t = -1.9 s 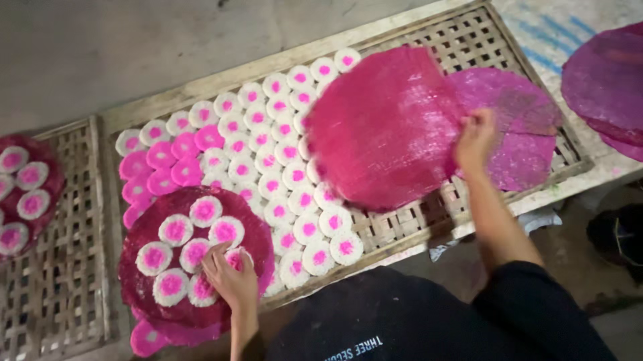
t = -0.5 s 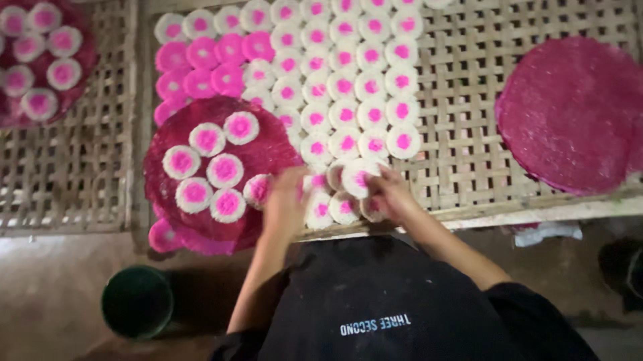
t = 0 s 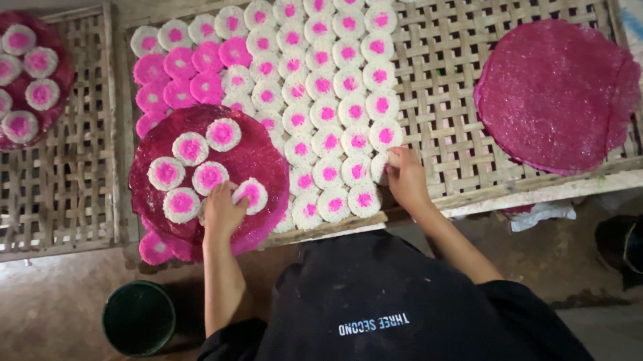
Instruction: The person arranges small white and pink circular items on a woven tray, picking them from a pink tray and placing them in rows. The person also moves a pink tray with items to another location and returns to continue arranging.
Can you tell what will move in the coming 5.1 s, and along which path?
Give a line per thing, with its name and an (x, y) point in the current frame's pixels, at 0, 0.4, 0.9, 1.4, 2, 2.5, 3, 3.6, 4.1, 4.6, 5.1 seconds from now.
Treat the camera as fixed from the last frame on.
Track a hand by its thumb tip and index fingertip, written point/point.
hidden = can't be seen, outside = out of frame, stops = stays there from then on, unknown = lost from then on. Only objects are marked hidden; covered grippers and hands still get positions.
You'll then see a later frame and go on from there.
dark red round sheet: (206, 178) (206, 178) (206, 178) (206, 178) (206, 178) (206, 178) (206, 178) (206, 178) (206, 178) (122, 177) (181, 129)
white disc with pink center: (384, 165) (339, 167) (339, 167) (339, 167) (339, 167) (339, 167) (339, 167) (339, 167) (339, 167) hidden hidden
white disc with pink center: (249, 197) (343, 198) (393, 189) (330, 166) stops
white disc with pink center: (223, 134) (223, 134) (224, 126) (249, 134) (362, 18) (344, 8) outside stops
white disc with pink center: (166, 173) (166, 173) (166, 173) (166, 173) (119, 178) (127, 184) (185, 100) (354, 22) (348, 13) stops
left hand: (246, 198)/(236, 191) (337, 204)/(332, 184) (221, 130)/(202, 114) (249, 139)/(245, 136) (159, 161)/(125, 166) (131, 189)/(111, 194) (219, 130)/(214, 127) (232, 156)/(211, 143) (211, 163)/(198, 161) (167, 202)/(140, 201) (175, 163)/(170, 162)
right hand: (388, 166)/(391, 150) (378, 186)/(356, 194) (395, 196)/(398, 178) (344, 171)/(337, 164) (362, 20)/(364, 4) (350, 21)/outside (275, 103)/(264, 111) (366, 32)/(367, 17) (260, 110)/(258, 103) (227, 115)/(226, 97) (281, 87)/(284, 81)

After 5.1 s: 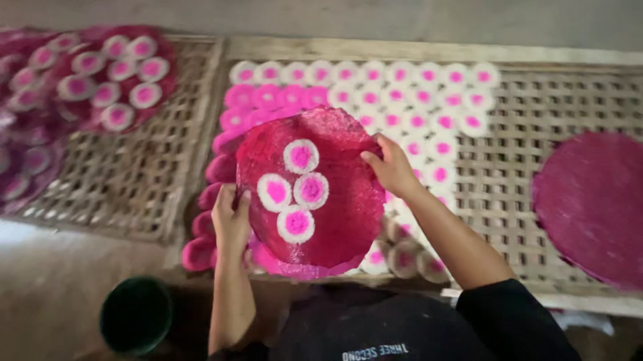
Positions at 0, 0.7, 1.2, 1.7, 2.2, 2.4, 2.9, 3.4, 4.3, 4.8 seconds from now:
dark red round sheet: (309, 191) (389, 164) stops
white disc with pink center: (300, 156) (360, 139) (429, 150) (443, 140) (462, 142) stops
white disc with pink center: (310, 190) (310, 190) (310, 190) (333, 183) (424, 182) (427, 178) (444, 171) (455, 189) stops
white disc with pink center: (295, 224) (295, 224) (295, 224) (295, 224) (295, 224) (295, 224) (314, 196) (411, 201) (449, 197) (451, 214)
white disc with pink center: (274, 192) (274, 192) (274, 192) (274, 192) (274, 192) (274, 192) (274, 192) (274, 192) (391, 174) (438, 221)
left hand: (246, 194)/(242, 192) (346, 146)/(334, 137) (387, 161)/(380, 147) (338, 174)/(333, 165) (418, 173)/(420, 161) (416, 175)/(416, 162) (300, 190)/(289, 181) (400, 211)/(394, 194) (390, 187)/(382, 172) (409, 213)/(404, 188)
right hand: (364, 155)/(368, 150) (423, 183)/(421, 171) (424, 150)/(420, 141) (432, 145)/(436, 129) (424, 180)/(418, 169) (428, 178)/(428, 164) (440, 174)/(443, 161) (410, 193)/(397, 192) (436, 193)/(439, 177) (436, 221)/(441, 201)

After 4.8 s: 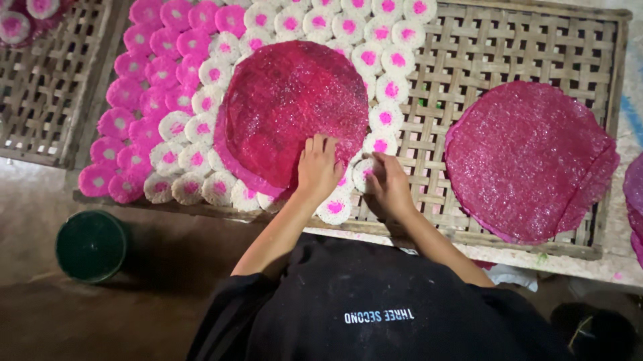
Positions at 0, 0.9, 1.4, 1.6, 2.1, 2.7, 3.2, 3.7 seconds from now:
dark pink round sheet: (528, 160) (508, 105) (505, 147) stops
dark red round sheet: (295, 114) (508, 105) (505, 147) stops
white disc with pink center: (368, 175) (361, 174) hidden hidden hidden (352, 173) (328, 180) (328, 180)
pink disc with white center: hidden (294, 162) (291, 161) (347, 189) (368, 194) (334, 202) stops
pink disc with white center: hidden (318, 74) (318, 74) (318, 74) (318, 74) (306, 84) (364, 88) outside
pink disc with white center: hidden (274, 75) (274, 75) (274, 75) (274, 75) (274, 75) (274, 75) (268, 58)
left hand: (343, 167)/(337, 141) (296, 156)/(292, 139) (294, 163)/(290, 153) (344, 200)/(338, 182) (322, 209)/(320, 196) (308, 95)/(288, 80) (362, 99)/(355, 89) (262, 69)/(245, 54)
right hand: (370, 175)/(375, 154) (556, 158)/(576, 151) (402, 184)/(400, 179) (368, 180)/(354, 179) (371, 190)/(374, 177) (363, 169)/(360, 158) (371, 79)/(358, 86) (414, 2)/outside

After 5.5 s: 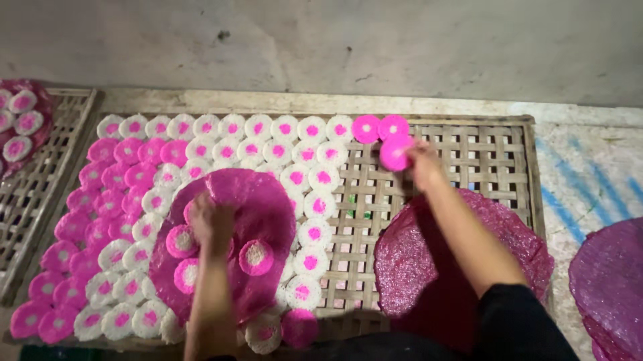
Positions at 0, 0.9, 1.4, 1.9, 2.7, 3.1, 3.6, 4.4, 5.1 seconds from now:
pink disc with white center: (397, 152) (420, 131) stops
pink disc with white center: (196, 212) (324, 181) (440, 137) (440, 127) (449, 129) stops
pink disc with white center: (183, 241) (183, 241) (183, 241) (183, 241) (281, 204) (348, 150) (352, 144) (364, 151) (364, 151)
pink disc with white center: (216, 255) (216, 255) (216, 255) (216, 255) (216, 255) (213, 239) (216, 233) (386, 154) (390, 153)
pink disc with white center: (255, 258) (255, 258) (255, 258) (255, 258) (255, 258) (255, 258) (255, 258) (261, 260) (406, 157)
left hand: (217, 197)/(219, 202) (312, 180)/(316, 188) (403, 181)/(400, 164) (253, 215)/(237, 204) (266, 206)/(268, 195) (219, 240)/(200, 227) (226, 227)/(227, 234) (260, 256)/(246, 250) (236, 242)/(225, 229)
right hand: (404, 148)/(404, 143) (349, 182)/(337, 179) (445, 132)/(448, 123) (447, 121)/(456, 111) (286, 201)/(277, 206) (347, 150)/(351, 140) (350, 148)/(358, 132) (387, 156)/(394, 141) (410, 160)/(411, 146)

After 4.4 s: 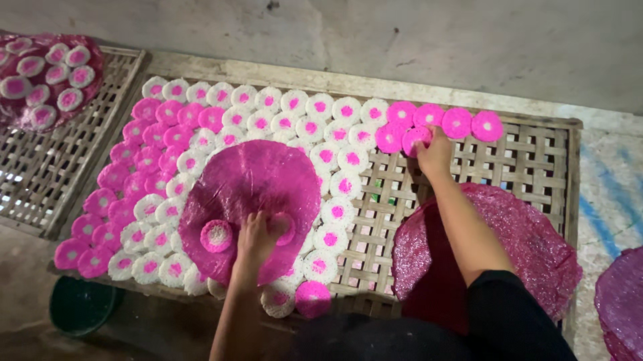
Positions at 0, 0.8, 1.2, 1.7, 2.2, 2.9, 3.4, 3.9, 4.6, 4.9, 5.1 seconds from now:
bright pink round sheet: (251, 213) (251, 213) (251, 213) (251, 213) (251, 213) (294, 211) (477, 254) (484, 251) (600, 237) outside outside
pink disc with white center: (280, 228) (438, 145) (449, 138) (456, 155) stops
pink disc with white center: (216, 236) (216, 236) (222, 222) (351, 210) (477, 150) (487, 165) stops
left hand: (280, 223)/(267, 216) (259, 206)/(251, 192) (224, 218)/(207, 217) (340, 207)/(341, 206) (335, 226)/(318, 198) (346, 243)/(345, 230) (335, 294)/(335, 271) (335, 313)/(337, 292) (332, 312)/(335, 290) (332, 312)/(335, 290) (324, 320)/(327, 299)
right hand: (417, 142)/(426, 128) (440, 148)/(443, 135) (450, 138)/(465, 124) (362, 198)/(340, 197) (477, 151)/(486, 142) (354, 208)/(352, 195) (547, 276)/(558, 271) (520, 287)/(566, 296) outside outside outside

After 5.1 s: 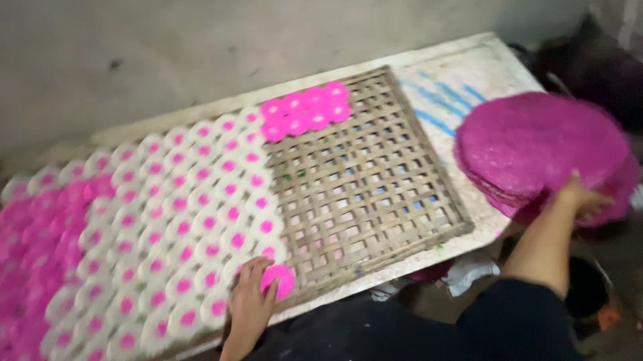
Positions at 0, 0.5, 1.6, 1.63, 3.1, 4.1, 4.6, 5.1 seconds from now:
left hand: (275, 280)/(269, 261) outside/(192, 350) outside outside outside outside outside outside
right hand: (566, 169)/(610, 198) (228, 295)/(220, 280) outside outside outside outside outside outside

